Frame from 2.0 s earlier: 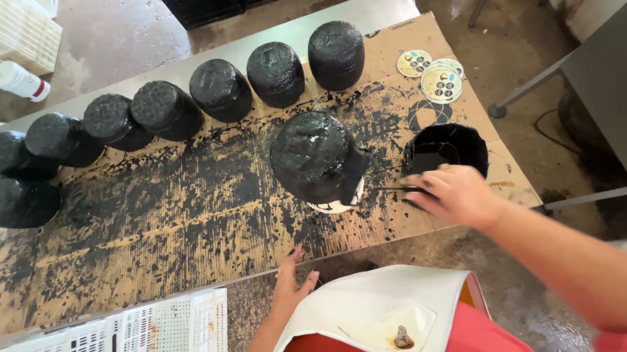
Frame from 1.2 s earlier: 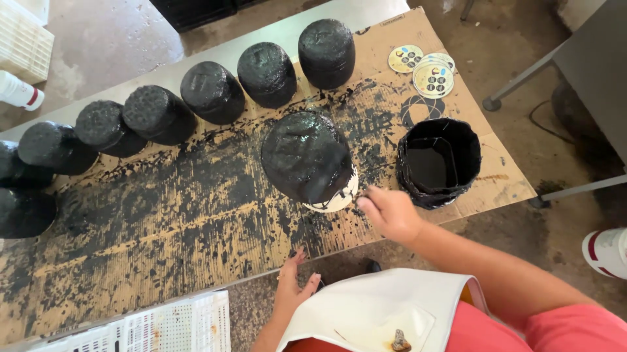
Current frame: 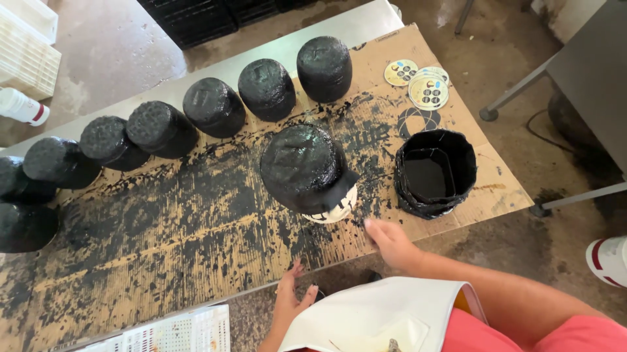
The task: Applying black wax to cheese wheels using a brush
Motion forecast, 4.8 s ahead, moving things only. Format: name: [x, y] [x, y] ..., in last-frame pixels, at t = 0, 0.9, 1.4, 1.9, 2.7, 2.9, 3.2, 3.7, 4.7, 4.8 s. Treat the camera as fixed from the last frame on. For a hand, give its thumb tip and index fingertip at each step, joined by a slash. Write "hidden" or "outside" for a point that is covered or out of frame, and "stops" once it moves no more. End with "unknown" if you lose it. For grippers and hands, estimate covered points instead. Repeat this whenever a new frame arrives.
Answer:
small black wax roller brush: [353, 212] [372, 223] [336, 231] [323, 241] [265, 231] [276, 226] [271, 219] [279, 211] [361, 176] [367, 192]
left hand: [314, 284]/[299, 261] [301, 283]/[287, 258] [264, 294]/[259, 266] [239, 300]/[241, 271] [226, 304]/[230, 276] [225, 303]/[229, 274] [223, 305]/[228, 276] [241, 302]/[245, 275] [292, 277]/[286, 253] [297, 275]/[287, 251]
right hand: [368, 222]/[377, 243] [383, 229]/[391, 260] [339, 235]/[325, 263] [332, 260]/[322, 277] [269, 237]/[259, 264] [280, 230]/[275, 253] [272, 228]/[267, 255] [282, 223]/[283, 242] [365, 183]/[368, 204] [375, 201]/[377, 219]

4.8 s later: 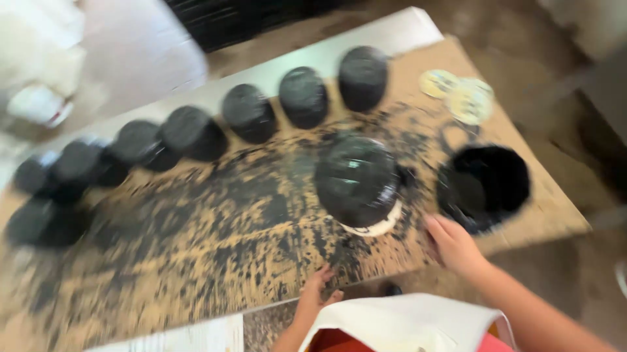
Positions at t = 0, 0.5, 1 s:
small black wax roller brush: [419, 207] [527, 200] [516, 217]
left hand: [340, 290]/[327, 264] [361, 283]/[341, 257] [369, 285]/[351, 258]
right hand: [428, 217]/[429, 237] [519, 222]/[508, 236] [522, 233]/[512, 236]

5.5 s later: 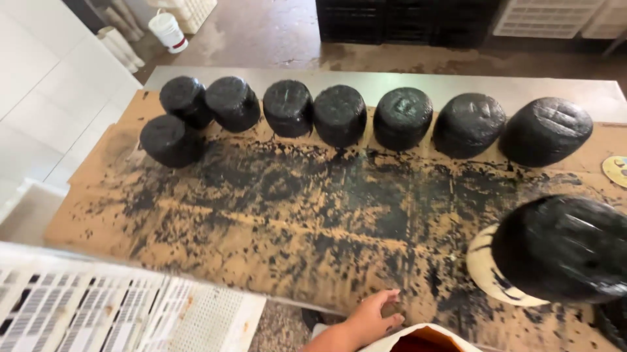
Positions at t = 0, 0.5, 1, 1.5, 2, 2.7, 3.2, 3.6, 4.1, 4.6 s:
black waxed cheese wheel: [562, 248] [562, 248] [562, 248] [562, 248] [558, 253] [554, 254] [533, 267] [378, 227] [253, 176] [223, 153]
left hand: [402, 314]/[400, 294] [432, 338]/[428, 310] [457, 320]/[442, 293] [480, 254]/[485, 263] [467, 245]/[499, 266] [467, 244]/[489, 251] [441, 251]/[457, 254] [313, 224]/[327, 224] [210, 182]/[224, 178] [195, 174]/[207, 173]

